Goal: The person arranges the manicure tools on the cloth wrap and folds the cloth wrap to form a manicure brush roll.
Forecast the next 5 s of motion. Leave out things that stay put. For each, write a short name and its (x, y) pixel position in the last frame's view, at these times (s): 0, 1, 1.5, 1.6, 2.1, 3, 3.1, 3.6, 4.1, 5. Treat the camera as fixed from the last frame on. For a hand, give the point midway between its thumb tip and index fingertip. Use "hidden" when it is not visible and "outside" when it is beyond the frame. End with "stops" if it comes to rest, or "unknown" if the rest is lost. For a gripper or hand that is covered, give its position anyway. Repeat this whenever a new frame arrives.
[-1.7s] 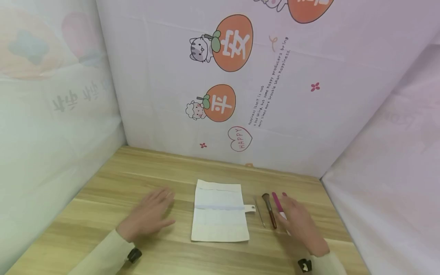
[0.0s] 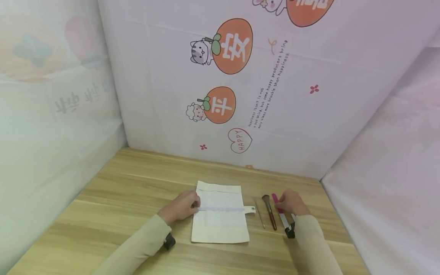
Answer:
pink and white nail file: (282, 214) (284, 209) (273, 200) (268, 198) (241, 187) (208, 181) (206, 182) (204, 188) (203, 199) (202, 207)
right hand: (281, 208) (285, 203) (276, 191) (271, 188) (244, 179) (213, 173) (212, 174) (209, 180) (210, 191) (209, 193)

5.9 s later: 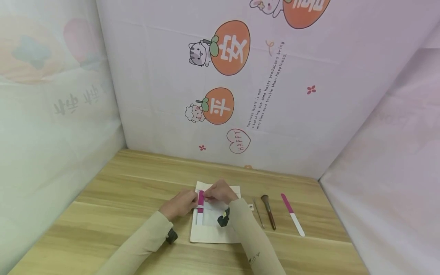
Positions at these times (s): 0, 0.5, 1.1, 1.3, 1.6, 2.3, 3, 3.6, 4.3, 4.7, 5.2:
pink and white nail file: (292, 214) (292, 214) (292, 214) (292, 214) (292, 214) (291, 213) (284, 204) (265, 196) (229, 186) (220, 178) (216, 181)
left hand: (200, 205) (201, 207) (211, 207) stops
right hand: (208, 196) (223, 194) (277, 197) (291, 199) (296, 205) (292, 206) (288, 195) (266, 186) (232, 176) (225, 169) (223, 171)

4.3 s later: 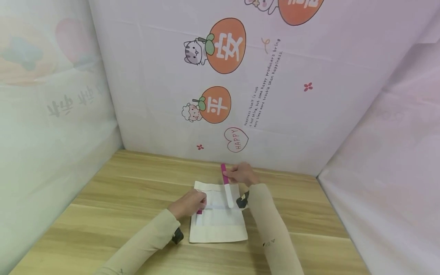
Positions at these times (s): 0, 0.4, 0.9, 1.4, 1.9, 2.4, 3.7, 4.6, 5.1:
pink and white nail file: (227, 185) (217, 177) (214, 180) (210, 188) (208, 200) (209, 207) (209, 210) (208, 214) (208, 214)
left hand: (208, 207) (208, 206) (208, 207) (208, 206) (208, 207) (208, 206) (209, 206) (215, 206) (218, 208)
right hand: (229, 175) (222, 168) (221, 170) (216, 179) (215, 190) (215, 199) (215, 196) (262, 196) (258, 199)

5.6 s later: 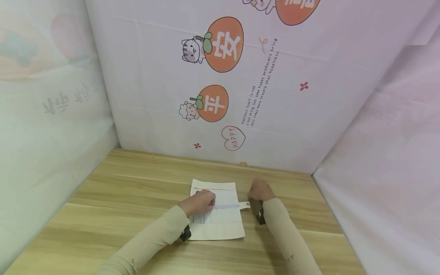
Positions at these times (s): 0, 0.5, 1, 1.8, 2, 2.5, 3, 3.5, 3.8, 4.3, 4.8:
thin metal cuticle pusher: (254, 209) (254, 204) (246, 193) (218, 185) (216, 188) (215, 197) (215, 206) (216, 211) stops
right hand: (255, 198) (256, 192) (249, 180) (223, 172) (222, 175) (220, 182) (219, 191) (220, 199) (220, 200) (230, 196) (256, 191)

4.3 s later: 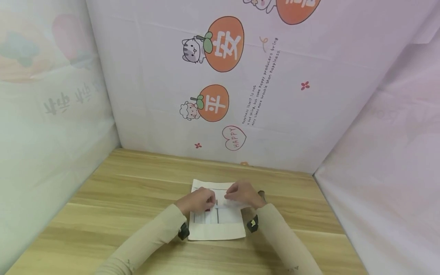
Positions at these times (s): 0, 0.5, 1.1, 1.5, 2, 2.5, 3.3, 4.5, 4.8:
brown dusting brush: (263, 197) (263, 197) (263, 197) (266, 208) (266, 208) (260, 196) (235, 184) (223, 193) (223, 199)
right hand: (231, 196) (257, 191) (270, 199) (269, 201) (267, 201) (262, 190) (238, 172) (226, 184) (227, 191)

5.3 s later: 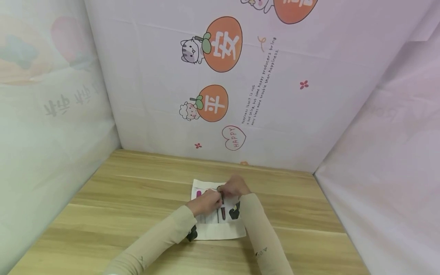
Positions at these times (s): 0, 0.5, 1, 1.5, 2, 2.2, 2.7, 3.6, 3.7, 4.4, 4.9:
white cloth wrap: (217, 211) (216, 210) (216, 211) (216, 211) (216, 211) (216, 211) (216, 211) (216, 207) (217, 206) (215, 202) (215, 201)
pink and white nail file: (199, 195) (199, 195) (199, 195) (199, 195) (199, 195) (199, 195) (199, 195) (202, 211) (202, 210) (206, 216) (211, 218)
pink and white nail file: (208, 217) (208, 217) (208, 217) (208, 217) (208, 217) (208, 217) (208, 217) (209, 207) (209, 206) (209, 207) (212, 209)
thin metal cuticle pusher: (218, 214) (218, 214) (218, 214) (218, 214) (218, 214) (218, 214) (218, 214) (219, 207) (219, 206) (218, 199) (219, 199)
brown dusting brush: (223, 203) (223, 205) (224, 209) (223, 208) (223, 208) (223, 208) (223, 208) (223, 201) (223, 199) (219, 192) (217, 192)
left hand: (222, 205) (223, 205) (223, 205) (217, 193) (195, 182) (199, 183) (201, 184) (196, 184) (194, 185) (185, 199) (187, 214)
right hand: (227, 191) (224, 190) (228, 198) (240, 199) (255, 222) (253, 230) (245, 237) (251, 216) (252, 212) (254, 191) (249, 182)

